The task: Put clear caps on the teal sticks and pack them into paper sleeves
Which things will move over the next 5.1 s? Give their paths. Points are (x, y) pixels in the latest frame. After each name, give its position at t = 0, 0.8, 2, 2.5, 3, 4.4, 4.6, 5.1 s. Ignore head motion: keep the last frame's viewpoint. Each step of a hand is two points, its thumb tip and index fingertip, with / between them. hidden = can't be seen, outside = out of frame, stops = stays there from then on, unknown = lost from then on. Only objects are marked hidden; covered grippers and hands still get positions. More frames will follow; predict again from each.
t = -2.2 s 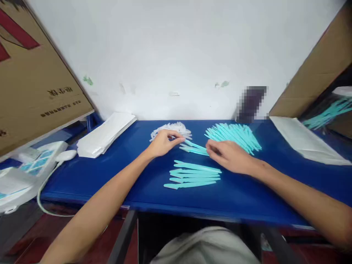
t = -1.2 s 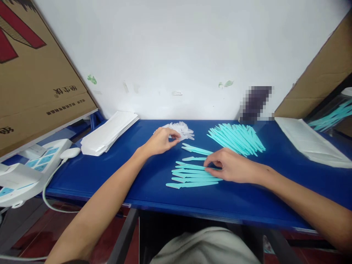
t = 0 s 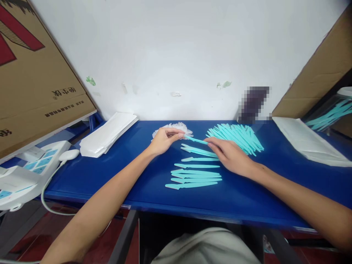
teal stick: (199, 141) (196, 156) (196, 157) (196, 157) (196, 157) hidden hidden hidden
teal stick: (197, 166) (197, 166) (200, 145) (198, 148) (200, 147) hidden hidden hidden
left hand: (186, 136)/(186, 135) (170, 140)/(171, 140) (185, 133)/(181, 137) (185, 133)/(181, 138) (188, 130)/(184, 135) (167, 138)/(168, 136) (168, 138)/(168, 138) (169, 141)/(175, 139)
right hand: (208, 145)/(202, 145) (203, 161)/(204, 159) (209, 155)/(214, 157) (211, 160)/(215, 162) (212, 158)/(215, 160) (203, 168)/(207, 169) (203, 169)/(207, 171) (207, 167)/(207, 170)

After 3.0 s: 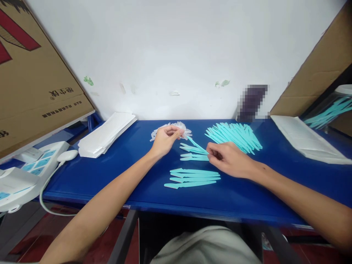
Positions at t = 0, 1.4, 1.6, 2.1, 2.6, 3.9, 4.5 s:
teal stick: (195, 172) (195, 172) (193, 171) (193, 167) (194, 168) (197, 141) (195, 159)
left hand: (187, 129)/(182, 134) (166, 137)/(167, 136) (167, 137)/(167, 137) (168, 140)/(174, 139) (178, 125)/(177, 128) (184, 134)/(185, 135) (178, 143)/(179, 142)
right hand: (211, 157)/(214, 158) (202, 167)/(206, 168) (202, 168)/(206, 170) (206, 166)/(206, 169) (205, 161)/(211, 168) (209, 146)/(207, 147) (203, 163)/(202, 162)

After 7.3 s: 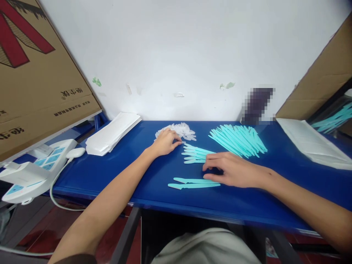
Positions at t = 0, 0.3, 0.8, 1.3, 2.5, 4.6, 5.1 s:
teal stick: (198, 181) (197, 176) (203, 140) (200, 144) hidden hidden hidden
right hand: (206, 178)/(206, 175) (209, 177)/(210, 179) (213, 150)/(215, 154) (213, 149)/(216, 154) (209, 185)/(209, 184) (210, 157)/(211, 150) (206, 163)/(205, 155)

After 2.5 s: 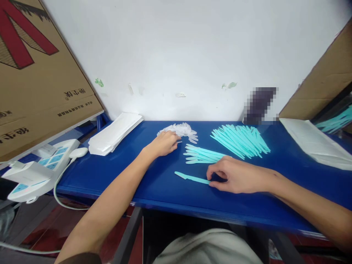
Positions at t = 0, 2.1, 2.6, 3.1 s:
bunch of capped teal sticks: (205, 155) (204, 154) (201, 155) (200, 145)
right hand: (212, 185)/(211, 184) (212, 157)/(213, 150) (208, 163)/(207, 156) (201, 153)/(198, 151)

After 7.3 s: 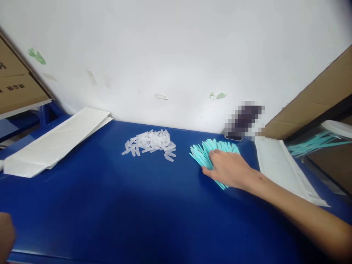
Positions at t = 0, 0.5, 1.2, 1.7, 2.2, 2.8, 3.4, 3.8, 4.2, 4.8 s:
bunch of teal sticks: (209, 161) (215, 162) (173, 183) (176, 188) (172, 192) (169, 193) (171, 196) (170, 199) (171, 204) (171, 208)
right hand: (204, 165)/(215, 167) (213, 162)/(221, 168) (174, 197)/(178, 186) (183, 192)/(180, 183) (182, 201)/(176, 192) (179, 209)/(172, 197) (182, 202)/(177, 187) (180, 206)/(173, 193) (186, 187)/(182, 179) (205, 172)/(209, 169)

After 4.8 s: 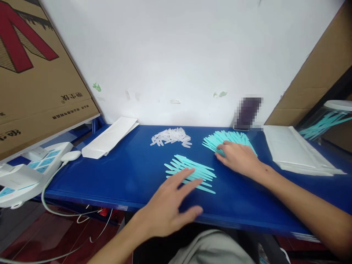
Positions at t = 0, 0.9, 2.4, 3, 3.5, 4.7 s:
left hand: (200, 208)/(200, 178) (169, 132)/(168, 140) (178, 144)/(181, 141) (178, 144)/(182, 142) (182, 148)/(187, 146) (182, 140)/(183, 139)
right hand: (216, 152)/(220, 152) (198, 158)/(192, 155) (199, 191)/(191, 188) (193, 184)/(182, 164) (206, 155)/(209, 159) (219, 139)/(219, 140)

